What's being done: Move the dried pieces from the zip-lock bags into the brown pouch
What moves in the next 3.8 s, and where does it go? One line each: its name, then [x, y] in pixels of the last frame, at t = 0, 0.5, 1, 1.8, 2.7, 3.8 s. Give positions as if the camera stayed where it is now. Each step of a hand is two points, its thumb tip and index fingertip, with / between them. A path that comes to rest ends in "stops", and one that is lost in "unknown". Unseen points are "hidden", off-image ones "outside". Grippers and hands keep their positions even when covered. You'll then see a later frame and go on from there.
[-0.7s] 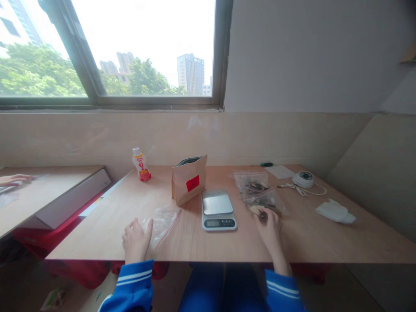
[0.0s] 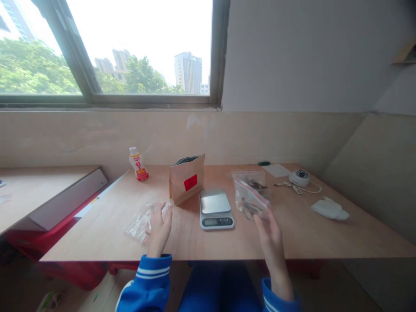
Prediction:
zip-lock bag of pale and dark dried slices: [251, 199] [196, 230] [190, 232] [193, 230] [223, 228] [223, 227]
left hand: [169, 210]/[168, 205] [180, 215]/[188, 231] [187, 223]/[190, 232] [197, 229]/[197, 236] [191, 238]/[190, 250] [198, 269]/[200, 278]
right hand: [254, 214]/[254, 205] [206, 237]/[197, 233] [204, 231]/[196, 229] [196, 234]/[196, 233] [239, 212]/[240, 214] [238, 211]/[238, 214]

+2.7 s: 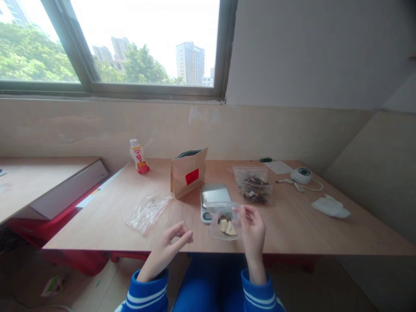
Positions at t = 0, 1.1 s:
left hand: [193, 231]/[191, 242] [198, 261]/[200, 269]

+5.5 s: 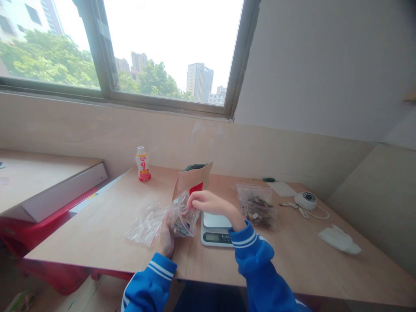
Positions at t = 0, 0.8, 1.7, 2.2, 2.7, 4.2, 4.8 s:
zip-lock bag of pale and dark dried slices: [182, 217] [183, 214] [188, 212] [186, 212] [186, 212] [182, 207] [183, 207]
bunch of dark dried pieces: hidden hidden hidden hidden [191, 211] [200, 160] hidden
left hand: [170, 211]/[183, 209] [180, 218]/[180, 207] [188, 219]/[184, 205] [187, 218]/[184, 204] [186, 217]/[185, 206] [177, 214]/[180, 208] [178, 213]/[181, 207]
right hand: [195, 203]/[189, 209] [181, 226]/[177, 214] [181, 214]/[181, 212] [185, 212]/[190, 209] [186, 211]/[188, 203] [199, 164]/[201, 157] [205, 174]/[197, 174]

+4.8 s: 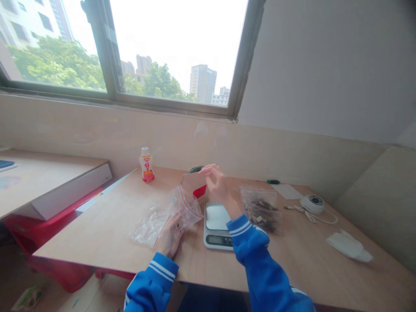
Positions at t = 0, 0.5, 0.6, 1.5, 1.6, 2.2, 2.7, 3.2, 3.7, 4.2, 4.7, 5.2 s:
zip-lock bag of pale and dark dried slices: [186, 208] [183, 214] [184, 214] [191, 213] [189, 212] [190, 212] [188, 210] [184, 214] [186, 212] [195, 218] [204, 233] [150, 221]
pale dried slice: hidden hidden hidden [196, 213] [202, 191] [204, 167] hidden hidden hidden hidden hidden hidden
small dark dried piece: hidden hidden hidden hidden hidden hidden hidden [192, 220] [201, 165] hidden hidden hidden
left hand: [181, 214]/[184, 208] [181, 221]/[186, 210] [184, 220]/[187, 210] [186, 217]/[188, 209] [185, 216]/[187, 208] [184, 217]/[185, 209] [182, 217]/[182, 208] [178, 218]/[178, 208] [178, 218]/[177, 208] [188, 219]/[189, 210] [195, 219]/[196, 215] [141, 206]/[143, 208]
right hand: [208, 175]/[200, 175] [187, 218]/[183, 222] [187, 220]/[179, 223] [195, 213]/[198, 210] [203, 192]/[207, 190] [214, 167]/[213, 161] [201, 209]/[195, 212] [193, 225]/[192, 224] [205, 166]/[204, 166] [204, 205]/[203, 207] [211, 212]/[210, 216] [261, 207]/[256, 204]

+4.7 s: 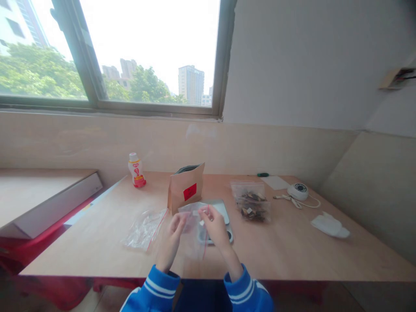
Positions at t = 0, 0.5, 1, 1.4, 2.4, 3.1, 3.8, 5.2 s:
zip-lock bag of pale and dark dried slices: [193, 230] [143, 226] stops
zip-lock bag of brown dried pieces: [252, 208] [252, 208] [250, 208] [254, 218] [226, 245] [191, 246] [181, 226] [176, 225]
left hand: [185, 218]/[186, 214] [132, 212]/[135, 214] [158, 229]/[159, 227] [226, 244]/[230, 245] [208, 263]/[208, 294] [183, 240]/[191, 230] unknown
right hand: [200, 209]/[200, 214] [249, 200]/[245, 198] [259, 210]/[258, 210] [257, 220]/[255, 223] [248, 226]/[249, 229] [214, 236]/[217, 230] [184, 225]/[177, 218] [189, 173]/[186, 172]

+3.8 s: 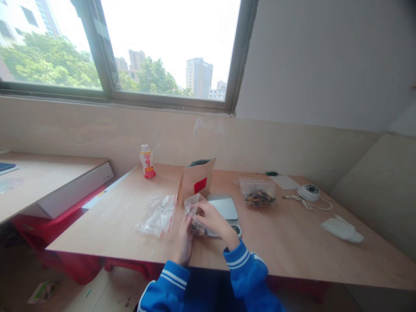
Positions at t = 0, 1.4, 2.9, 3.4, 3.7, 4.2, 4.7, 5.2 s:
tan and dark curled dried piece: hidden hidden hidden hidden [199, 211] [198, 209] [213, 156] [199, 161]
right hand: [195, 216]/[188, 209] [202, 166]/[199, 165] [202, 190]/[194, 193] [194, 217]/[190, 212] [196, 218]/[192, 207] [199, 212]/[199, 210] [214, 155]/[216, 155] [204, 163]/[204, 162]

